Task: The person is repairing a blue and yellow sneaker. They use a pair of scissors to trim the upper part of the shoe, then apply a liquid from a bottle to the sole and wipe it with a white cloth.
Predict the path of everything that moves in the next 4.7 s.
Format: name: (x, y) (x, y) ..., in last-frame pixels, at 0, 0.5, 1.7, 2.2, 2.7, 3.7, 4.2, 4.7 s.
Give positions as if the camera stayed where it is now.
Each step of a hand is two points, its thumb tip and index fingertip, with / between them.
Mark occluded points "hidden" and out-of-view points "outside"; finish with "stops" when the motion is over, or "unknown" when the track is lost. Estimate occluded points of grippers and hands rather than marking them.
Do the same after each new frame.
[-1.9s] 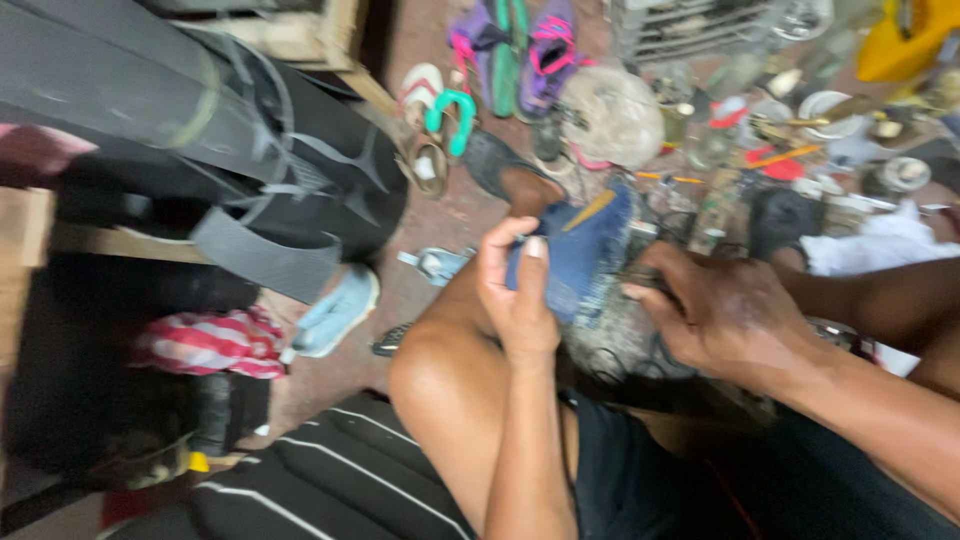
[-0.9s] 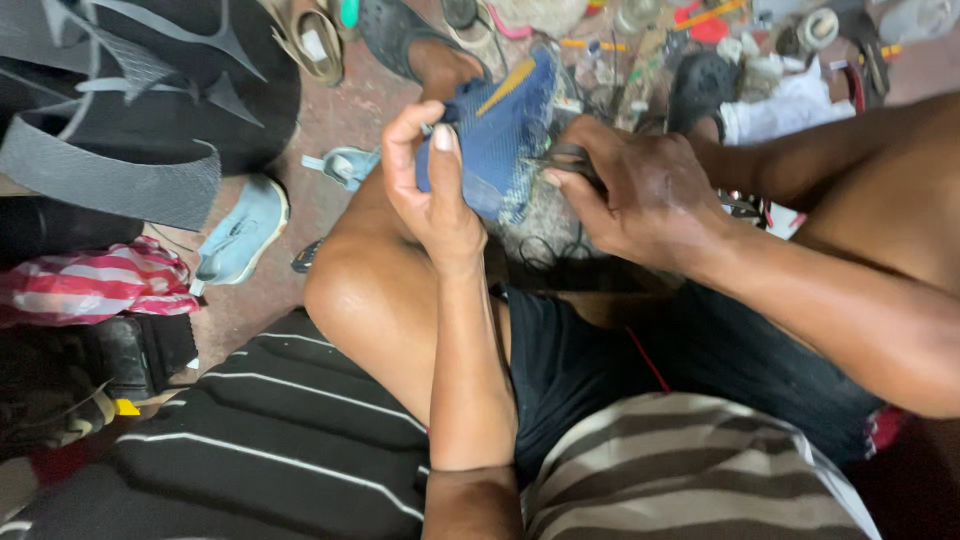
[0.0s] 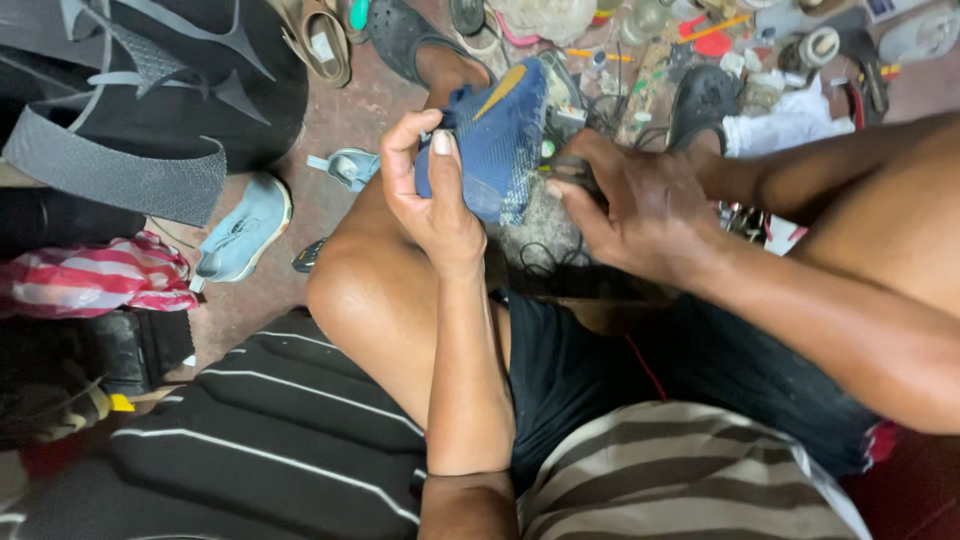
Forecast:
blue and yellow sneaker: (495, 143) (488, 138) (480, 130) (483, 128) (501, 157) (504, 181) (530, 165) (545, 151)
metal scissors: (570, 171) (567, 168) (563, 143) (579, 131) (578, 183) (552, 184) (604, 190) (631, 168)
left hand: (440, 133)/(431, 114) (434, 130)/(426, 114) (433, 135)/(422, 120) (429, 145)/(419, 128) (459, 144)/(451, 126) (490, 140)/(481, 118) (500, 145)/(496, 117) (479, 145)/(477, 115)
right hand: (556, 182)/(575, 135) (552, 175)/(571, 152) (552, 170)/(564, 127) (554, 156)/(575, 128) (524, 195)/(513, 172) (559, 202)/(564, 169) (585, 216)/(599, 182) (601, 200)/(607, 169)

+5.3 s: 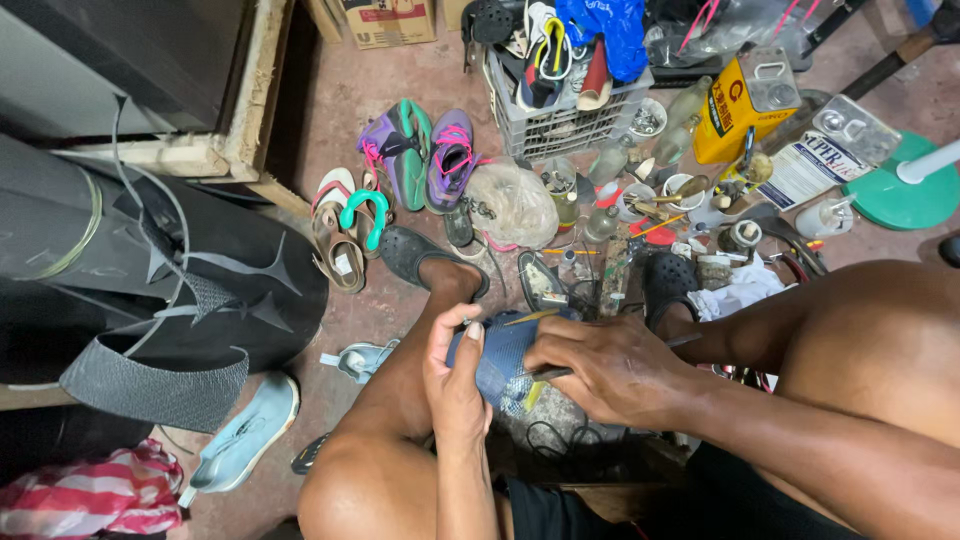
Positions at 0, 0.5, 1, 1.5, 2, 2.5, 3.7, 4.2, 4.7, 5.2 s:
metal scissors: (558, 370) (564, 350) (565, 351) (540, 366) (561, 338) (546, 359) (559, 346) (557, 349) (555, 344) (549, 342)
left hand: (479, 331)/(476, 315) (485, 325)/(486, 317) (478, 319)/(480, 312) (475, 317)/(471, 311) (477, 318)/(471, 309) (488, 316)/(477, 307) (476, 316)/(458, 309) stops
right hand: (550, 389)/(537, 367) (556, 367)/(549, 340) (544, 362)/(543, 343) (546, 379)/(527, 355) (540, 349)/(537, 333) (553, 369)/(547, 344) (571, 363)/(568, 343) (570, 360)/(572, 346) (566, 358)/(573, 345) (557, 358)/(564, 343)

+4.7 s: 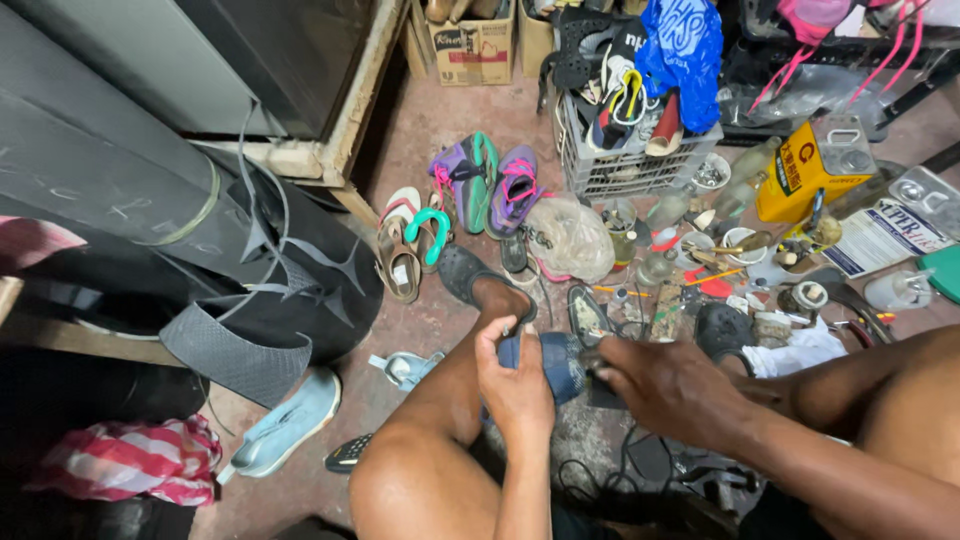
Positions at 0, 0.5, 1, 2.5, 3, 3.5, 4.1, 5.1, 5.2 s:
blue and yellow sneaker: (555, 364) (547, 367) (549, 367) (540, 358) (539, 359) (539, 360) (520, 347) (521, 349) (525, 363)
metal scissors: (597, 363) (591, 360) (593, 374) (579, 360) (577, 354) (578, 355) (559, 351) (560, 360) (563, 379)
left hand: (525, 328)/(510, 319) (520, 333)/(503, 324) (519, 331)/(505, 322) (513, 322)/(499, 314) (511, 320)/(495, 312) (511, 327)/(495, 319) (498, 325)/(482, 315) stops
right hand: (606, 377)/(614, 365) (598, 376)/(605, 363) (600, 385)/(604, 369) (591, 375)/(590, 356) (593, 370)/(592, 351) (597, 374)/(596, 353) (572, 372)/(575, 361) (574, 378)/(581, 382) (573, 377)/(575, 372)

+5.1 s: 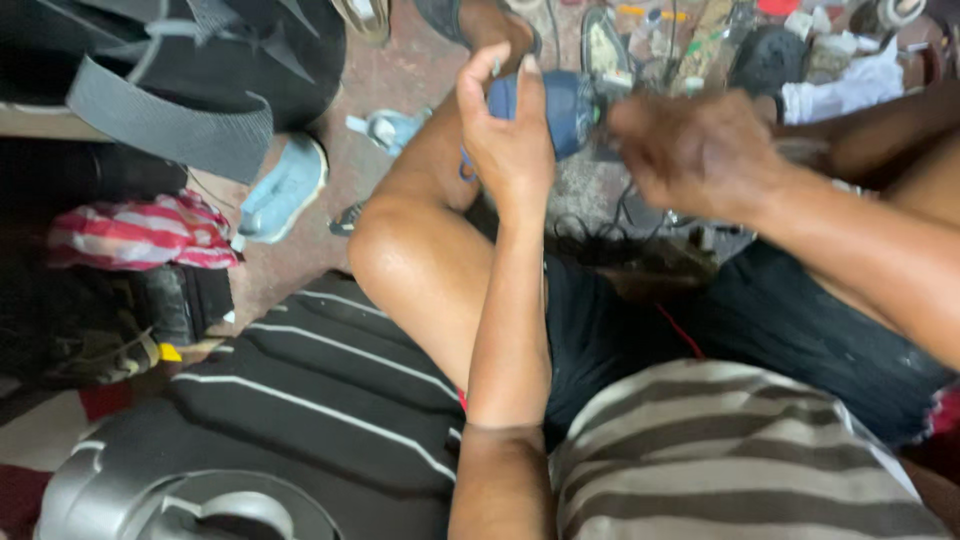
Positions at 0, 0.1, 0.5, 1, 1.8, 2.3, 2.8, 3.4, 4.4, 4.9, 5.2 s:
blue and yellow sneaker: (561, 111) (566, 130) (561, 122) (563, 128) (593, 90) (594, 91) (590, 114) (591, 90) (582, 102) (587, 110) (591, 103)
metal scissors: (615, 123) (617, 148) (618, 120) (616, 122) (647, 95) (668, 84) (687, 73) (663, 77) (630, 116) (668, 89) (671, 87)
left hand: (530, 75)/(503, 60) (534, 74)/(508, 62) (528, 79)/(505, 66) (529, 81)/(509, 69) (552, 43)/(530, 30) (559, 31)/(532, 22) (555, 65)/(541, 55) (562, 64)/(538, 53) (550, 61)/(531, 55) (548, 70)/(532, 65) (547, 68)/(528, 62)
right hand: (632, 146)/(640, 151) (631, 144)/(634, 137) (636, 138)/(652, 134) (633, 139)/(646, 131) (672, 116)/(679, 93) (671, 120)/(673, 91) (681, 111)/(680, 80) (619, 105)/(648, 96) (642, 127)/(638, 98) (639, 105)/(661, 97) (637, 112)/(647, 76)

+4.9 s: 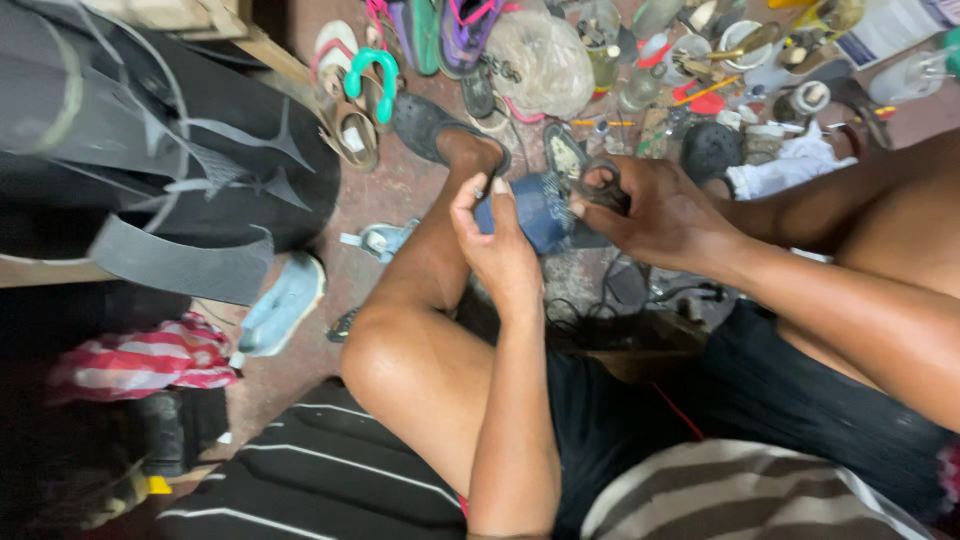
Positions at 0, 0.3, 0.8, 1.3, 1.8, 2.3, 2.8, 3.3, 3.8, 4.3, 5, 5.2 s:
blue and yellow sneaker: (537, 212) (540, 206) (545, 195) (537, 238) (534, 190) (538, 215) (527, 216) (516, 221) (518, 236) stops
metal scissors: (602, 192) (603, 192) (591, 201) (629, 191) (596, 158) (619, 207) (580, 245) (571, 234) (570, 246) (562, 261) stops
left hand: (499, 184)/(484, 179) (497, 184)/(481, 178) (508, 177)/(489, 171) (497, 212)/(489, 201) (511, 178)/(495, 166) (514, 175)/(508, 160) (508, 167)/(501, 156) (489, 179)/(482, 169) (492, 187)/(486, 174) (499, 191)/(495, 178) (503, 197)/(499, 185) (509, 198)/(504, 186)
right hand: (580, 207)/(597, 198) (579, 214)/(582, 184) (587, 220)/(593, 193) (606, 223)/(606, 217) (559, 204)/(571, 159) (615, 228)/(609, 209) (589, 251)/(587, 237) (580, 242)/(580, 229) (576, 247)/(574, 237) (572, 257)/(571, 250) (580, 260)/(579, 250) (575, 268)/(575, 258)

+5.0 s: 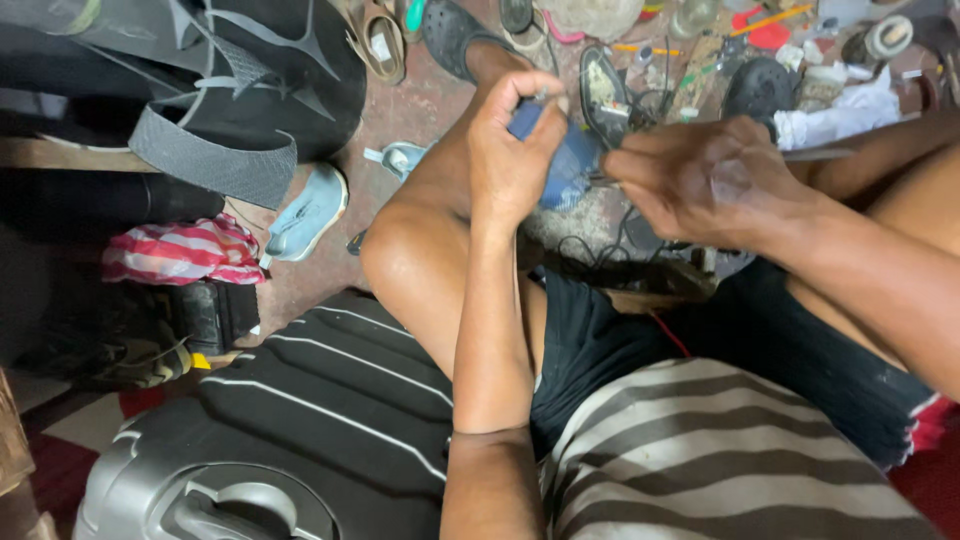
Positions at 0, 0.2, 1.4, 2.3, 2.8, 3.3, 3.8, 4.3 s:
blue and yellow sneaker: (562, 158) (566, 160) (560, 171) (562, 168) (562, 155) (555, 145) (559, 120) (554, 117)
metal scissors: (612, 177) (610, 183) (599, 209) (603, 194) (614, 175) (613, 166) (613, 154) (609, 152)
left hand: (561, 104)/(559, 89) (567, 107)/(564, 92) (574, 123)/(575, 109) (564, 116)/(564, 103) (546, 101)/(545, 90) (535, 93)/(533, 87) (525, 93)/(520, 86) (522, 92)/(517, 86)
right hand: (635, 183)/(636, 172) (626, 193)/(629, 182) (621, 210)/(627, 196) (623, 201)/(629, 187) (624, 187)/(631, 173) (626, 183)/(627, 156) (622, 161)/(628, 155) (623, 157)/(625, 144)

